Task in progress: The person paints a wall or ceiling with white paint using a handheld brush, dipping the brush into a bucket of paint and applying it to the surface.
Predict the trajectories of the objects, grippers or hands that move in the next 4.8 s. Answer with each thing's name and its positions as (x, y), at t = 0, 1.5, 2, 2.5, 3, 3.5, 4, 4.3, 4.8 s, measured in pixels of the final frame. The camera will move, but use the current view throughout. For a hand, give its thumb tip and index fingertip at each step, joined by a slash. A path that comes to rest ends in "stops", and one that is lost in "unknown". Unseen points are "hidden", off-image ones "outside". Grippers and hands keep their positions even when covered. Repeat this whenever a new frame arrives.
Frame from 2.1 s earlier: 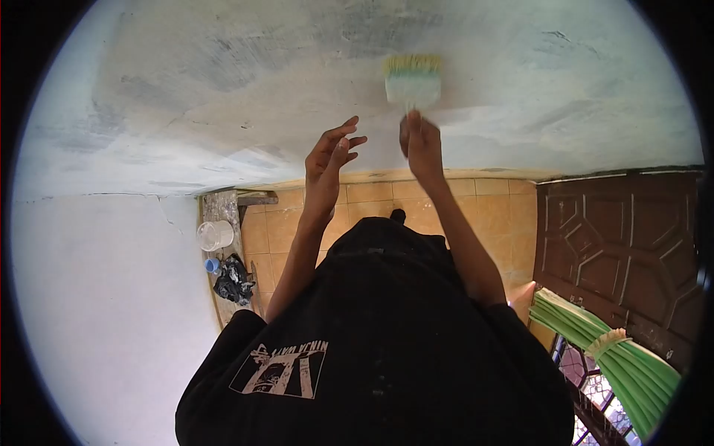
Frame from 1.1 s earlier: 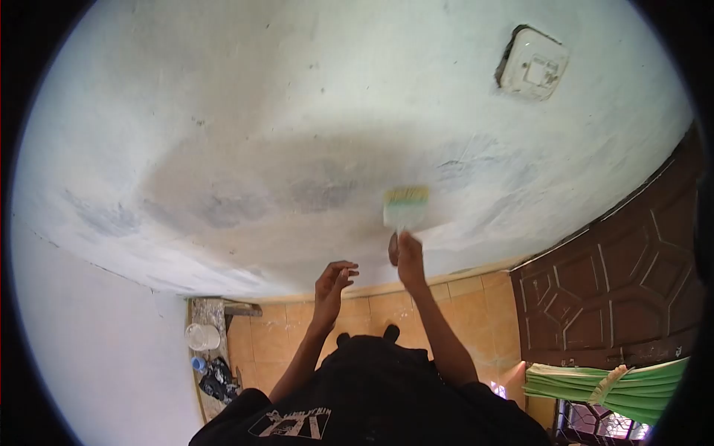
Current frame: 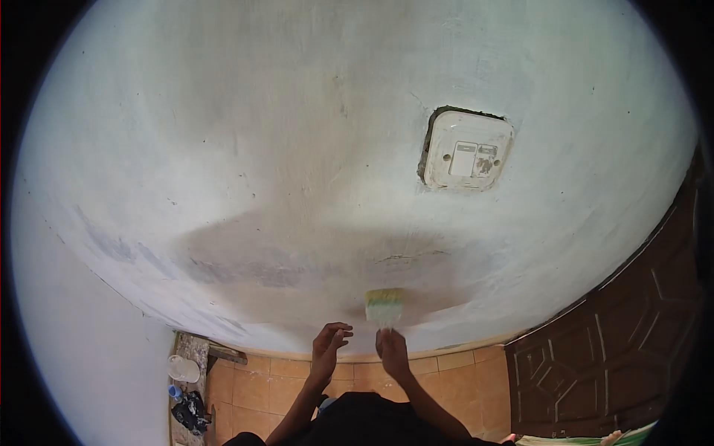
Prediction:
paintbrush with yellow-green bristles: (385, 311) (390, 303) (397, 301) (391, 303) (391, 306) (391, 305) (392, 300) (400, 290) (399, 287)
left hand: (342, 332)/(348, 328) (341, 343)/(348, 338) (340, 345)/(346, 340) (337, 349)/(343, 344) (333, 351)/(339, 346) (338, 347)/(345, 344) (342, 347)/(347, 343) (336, 344)/(342, 341) (336, 341)/(341, 339)
right hand: (385, 328)/(382, 345) (391, 323)/(387, 340) (397, 321)/(391, 336) (389, 324)/(384, 340) (390, 326)/(385, 342) (392, 325)/(385, 340) (390, 320)/(384, 336) (397, 309)/(387, 328) (399, 308)/(391, 330)

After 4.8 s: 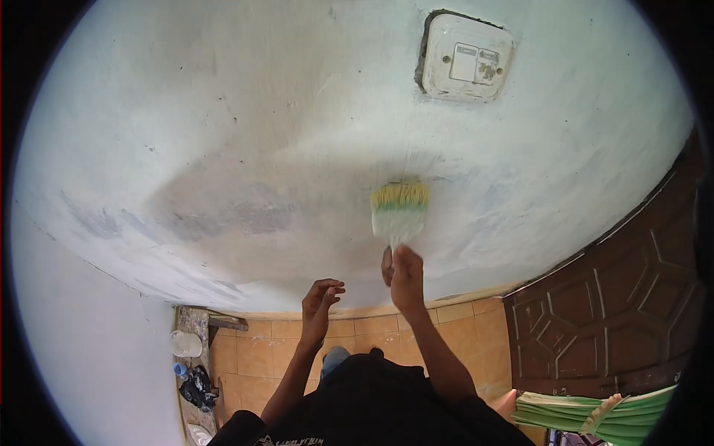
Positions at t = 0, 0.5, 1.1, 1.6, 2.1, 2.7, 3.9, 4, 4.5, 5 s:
paintbrush with yellow-green bristles: (398, 221) (410, 222) (483, 205) (496, 210) (478, 233) (489, 217) (478, 230) (463, 254) (465, 244) (477, 219)
left hand: (334, 288)/(339, 285) (322, 292)/(328, 291) (360, 303)/(365, 301) (404, 289)/(407, 288) (414, 288)/(416, 287) (425, 289)/(426, 287) (425, 289)/(426, 286) (430, 289)/(431, 286) (423, 283)/(424, 279) (423, 284)/(426, 282)
right hand: (401, 244)/(392, 269) (409, 245)/(395, 270) (480, 230)/(457, 254) (499, 230)/(481, 255) (483, 250)/(474, 270) (491, 240)/(488, 260) (481, 244)/(475, 264) (463, 270)/(460, 286) (466, 261)/(462, 278) (479, 238)/(470, 258)

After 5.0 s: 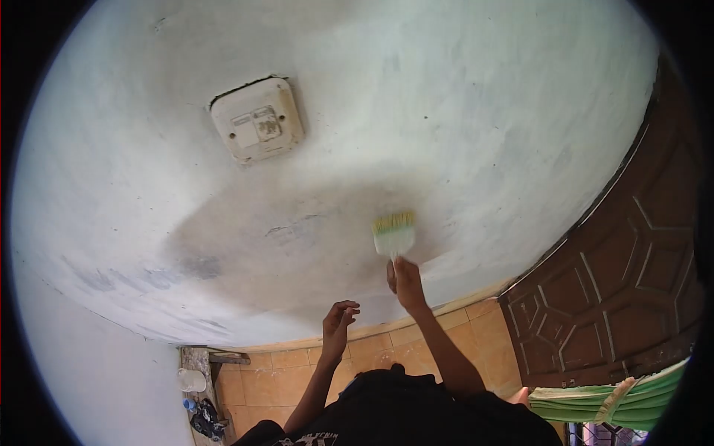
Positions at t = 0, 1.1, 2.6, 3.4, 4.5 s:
paintbrush with yellow-green bristles: (394, 239) (408, 240) (457, 218) (458, 257) (490, 233)
left hand: (351, 308)/(356, 305) (350, 323)/(354, 320) (409, 296)/(412, 294) (422, 289)/(424, 286) (431, 291)/(432, 291)
right hand: (397, 258)/(394, 278) (410, 258)/(404, 283) (462, 238)/(457, 259) (467, 269)/(465, 288) (491, 248)/(492, 267)

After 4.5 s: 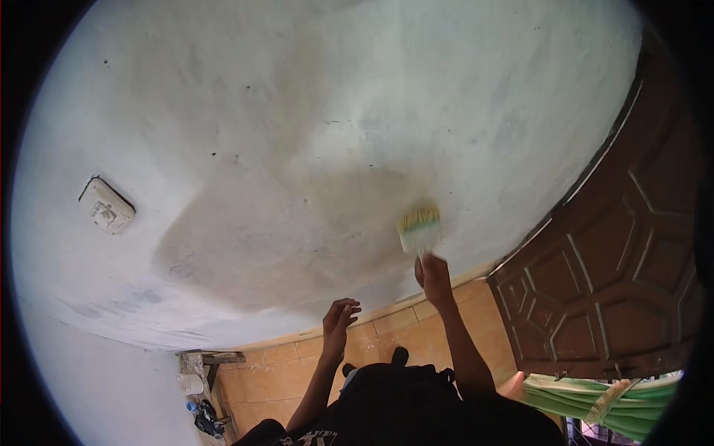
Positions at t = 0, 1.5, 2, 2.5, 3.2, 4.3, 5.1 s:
paintbrush with yellow-green bristles: (421, 235) (418, 257) (433, 241) (435, 255) (451, 210) (413, 223) (400, 280)
left hand: (349, 307)/(354, 305) (340, 345)/(347, 341) (352, 341)/(358, 337) (389, 315)/(394, 310) (385, 299)/(388, 295) (329, 307)/(334, 303) (321, 330)/(327, 326)
right hand: (421, 255)/(425, 276) (422, 273)/(416, 299) (433, 263)/(428, 289) (444, 274)/(443, 297) (454, 232)/(450, 253) (414, 239)/(403, 258) (401, 295)/(402, 311)

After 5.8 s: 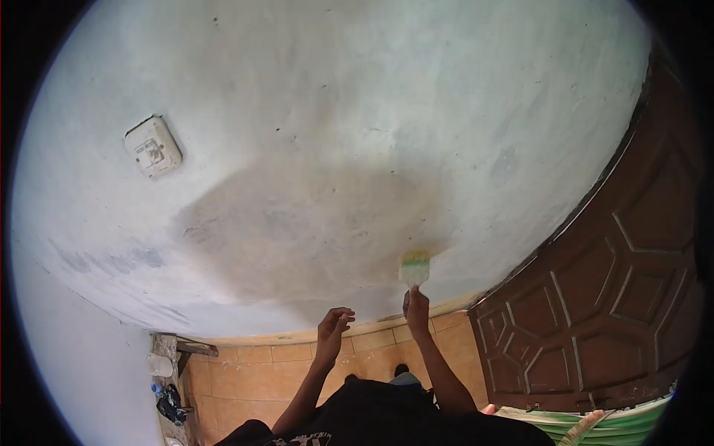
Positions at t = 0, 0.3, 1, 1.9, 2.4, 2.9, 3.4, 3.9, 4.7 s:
paintbrush with yellow-green bristles: (415, 271) (438, 236) (438, 272) (432, 275) (445, 243) (371, 300) (258, 330) (217, 343) (132, 337)
left hand: (345, 314)/(350, 312) (374, 305)/(378, 303) (404, 306)/(406, 303) (367, 341)/(368, 334) (358, 351)/(360, 345) (292, 362)/(296, 356) (223, 377)/(227, 371) (193, 377)/(198, 372) (131, 369)/(133, 366)
right hand: (414, 282)/(409, 300) (436, 251)/(433, 269) (443, 283)/(440, 301) (438, 290)/(433, 307) (447, 267)/(439, 284) (376, 312)/(374, 327) (266, 348)/(269, 360) (222, 356)/(231, 363) (136, 347)/(141, 355)

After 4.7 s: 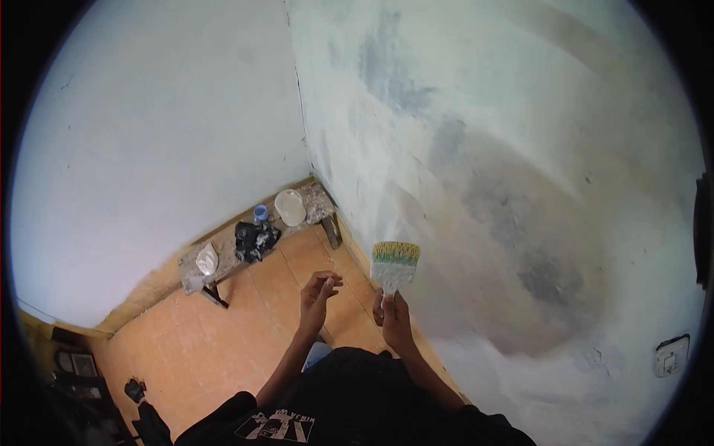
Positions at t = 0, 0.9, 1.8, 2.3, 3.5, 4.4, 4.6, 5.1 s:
paintbrush with yellow-green bristles: (393, 272) (303, 176) (281, 194) (291, 198) stops
left hand: (331, 280)/(336, 277) (270, 197)/(276, 198) (268, 184)/(270, 185) (277, 200)/(278, 197) stops
right hand: (388, 293)/(375, 297) (300, 186)/(296, 198) (282, 197)/(283, 204) (294, 201)/(299, 199) (292, 204)/(295, 204) (291, 203)/(294, 203) stops

